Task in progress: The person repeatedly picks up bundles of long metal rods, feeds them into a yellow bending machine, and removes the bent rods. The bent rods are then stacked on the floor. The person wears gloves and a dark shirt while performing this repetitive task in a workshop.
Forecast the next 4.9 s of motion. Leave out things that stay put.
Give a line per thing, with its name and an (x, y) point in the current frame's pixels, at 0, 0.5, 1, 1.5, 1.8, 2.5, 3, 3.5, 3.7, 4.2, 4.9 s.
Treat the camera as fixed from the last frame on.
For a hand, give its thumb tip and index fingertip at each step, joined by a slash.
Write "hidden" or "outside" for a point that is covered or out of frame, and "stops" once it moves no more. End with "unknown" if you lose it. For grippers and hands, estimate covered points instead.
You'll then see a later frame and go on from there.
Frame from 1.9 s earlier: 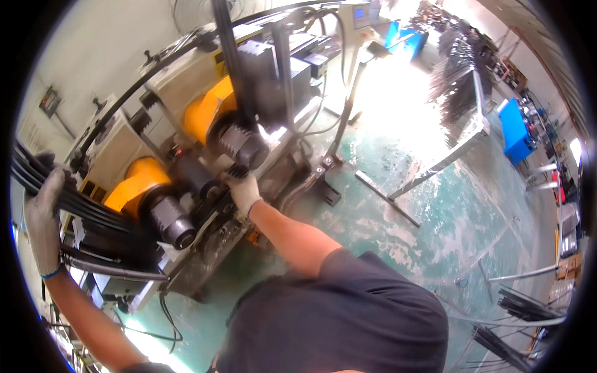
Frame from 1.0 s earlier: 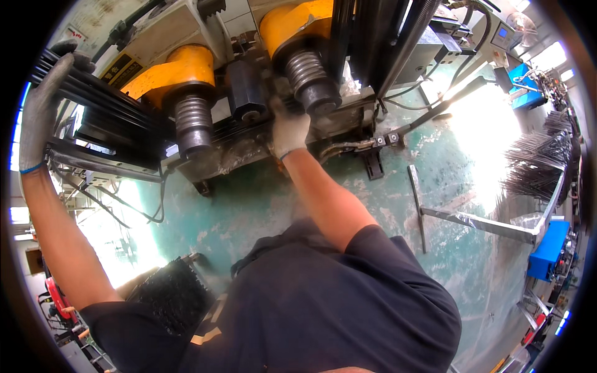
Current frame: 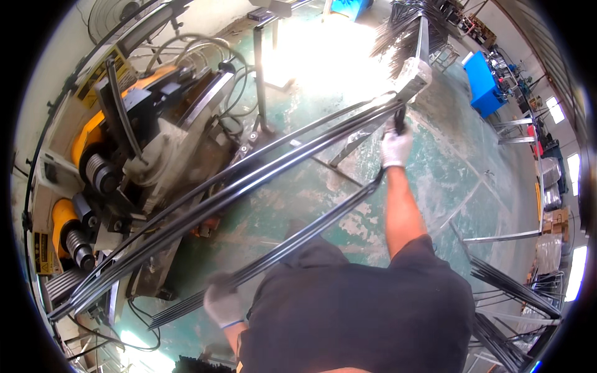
bundle of black metal rods: (398, 126) (424, 65) hidden hidden hidden hidden hidden hidden hidden hidden hidden
bundle of black metal rods: hidden hidden hidden hidden hidden hidden outside outside outside outside (129, 324)
left hand: (211, 287)/(213, 277) (294, 200)/(288, 193) (273, 270)/(268, 266) outside outside outside outside outside outside outside outside
right hand: (387, 118)/(390, 122) (421, 64)/(433, 62) (355, 158)/(359, 149) (211, 347)/(198, 341) outside outside outside outside (230, 371)/(220, 366) (214, 258)/(215, 255) (164, 200)/(164, 200)

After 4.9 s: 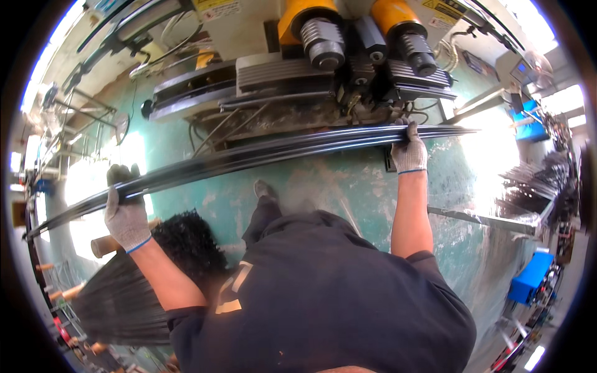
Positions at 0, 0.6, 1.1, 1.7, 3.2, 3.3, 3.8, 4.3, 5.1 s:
bundle of black metal rods: (280, 149) (327, 77) (359, 77) (358, 76) (313, 77) (304, 77) (286, 76) (274, 75) (371, 88)
left hand: (111, 190)/(114, 169) (169, 102)/(178, 97) (163, 94)/(173, 86) (165, 93)/(175, 86) (88, 157)/(93, 151) (85, 157)/(91, 153) (87, 153)/(90, 149) (94, 145)/(94, 138) (113, 163)/(124, 159)
right hand: (415, 123)/(409, 120) (387, 68)/(384, 64) (370, 70)/(381, 68) (386, 66)/(376, 71) (345, 159)/(342, 163) (343, 164)/(340, 168) (324, 151)/(321, 159) (332, 168)/(329, 171) (328, 156)/(327, 162)

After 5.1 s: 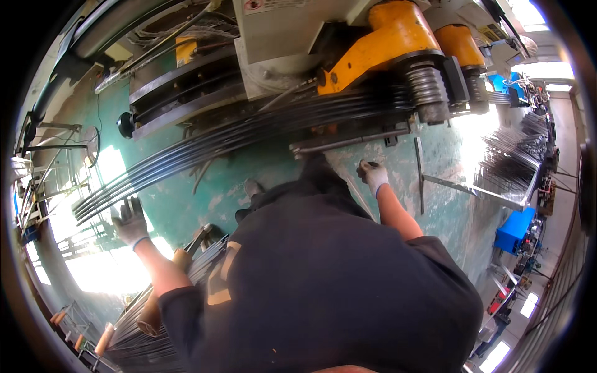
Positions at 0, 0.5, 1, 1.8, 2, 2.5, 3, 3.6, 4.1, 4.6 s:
bundle of black metal rods: (396, 99) (396, 99) (396, 99) (418, 93) (421, 97) (422, 92) (400, 82) (410, 86) (404, 82) (410, 84)
left hand: (114, 218)/(122, 206) (253, 172)/(253, 164) (245, 168)/(245, 157) (164, 162)/(173, 128) (107, 154)/(123, 115) unknown
right hand: (362, 161)/(360, 166) (379, 148)/(377, 142) (379, 182)/(378, 186) (450, 93)/(441, 87) (444, 90)/(440, 82) (443, 82)/(439, 77) stops

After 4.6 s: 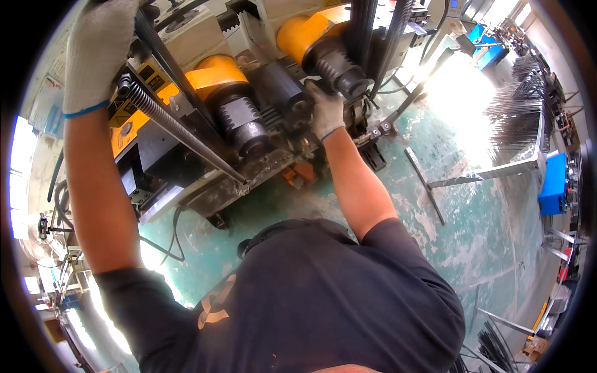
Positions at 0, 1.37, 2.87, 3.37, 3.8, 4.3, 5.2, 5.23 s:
bundle of black metal rods: (285, 112) (272, 131) (523, 148) hidden hidden hidden hidden hidden
left hand: outside (64, 63)/(78, 46) (463, 189)/(457, 178) (434, 223)/(428, 218) (354, 327)/(348, 325) (319, 368)/(315, 366) outside outside
right hand: (306, 86)/(310, 82) (300, 98)/(298, 95) (536, 154)/(535, 153) (484, 176)/(488, 172) (369, 231)/(365, 220) (247, 368)/(225, 359) outside/(211, 368) outside/(210, 368)

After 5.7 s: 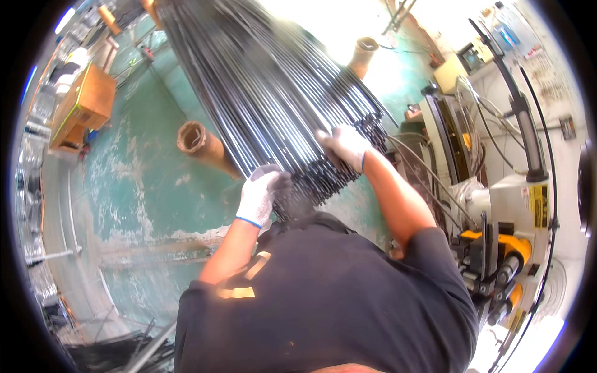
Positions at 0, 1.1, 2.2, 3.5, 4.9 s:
bundle of black metal rods: (275, 79) (387, 214) (471, 270) (498, 275) (531, 183)
left hand: (275, 173)/(277, 167) (446, 167)/(446, 168) (488, 173)/(487, 179) (485, 164)/(487, 170) (429, 47)/(431, 48)
right hand: (320, 138)/(334, 158) (432, 337)/(434, 335) (486, 296)/(487, 291) (458, 309)/(456, 305) (401, 277)/(401, 279)

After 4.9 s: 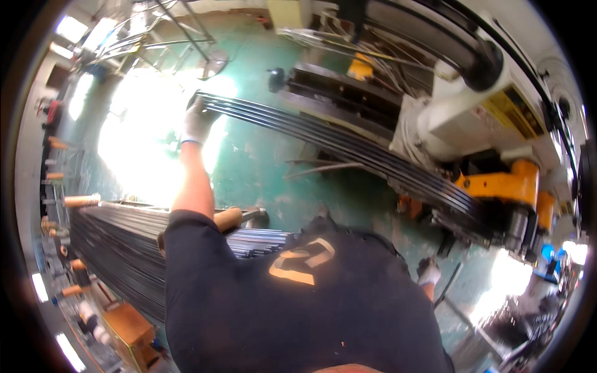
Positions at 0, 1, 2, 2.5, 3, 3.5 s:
bundle of black metal rods: (476, 213) (497, 227) (497, 227) (502, 227) (515, 240) (479, 199)
left hand: (197, 101)/(202, 94) (354, 183)/(360, 180) (372, 160)/(380, 156) (378, 148)/(392, 129) (569, 182)/(552, 108) unknown
right hand: (415, 255)/(416, 256) (435, 243)/(435, 243) (487, 242)/(491, 240) (507, 227)/(504, 222) (511, 222)/(510, 216) (509, 220)/(510, 215)

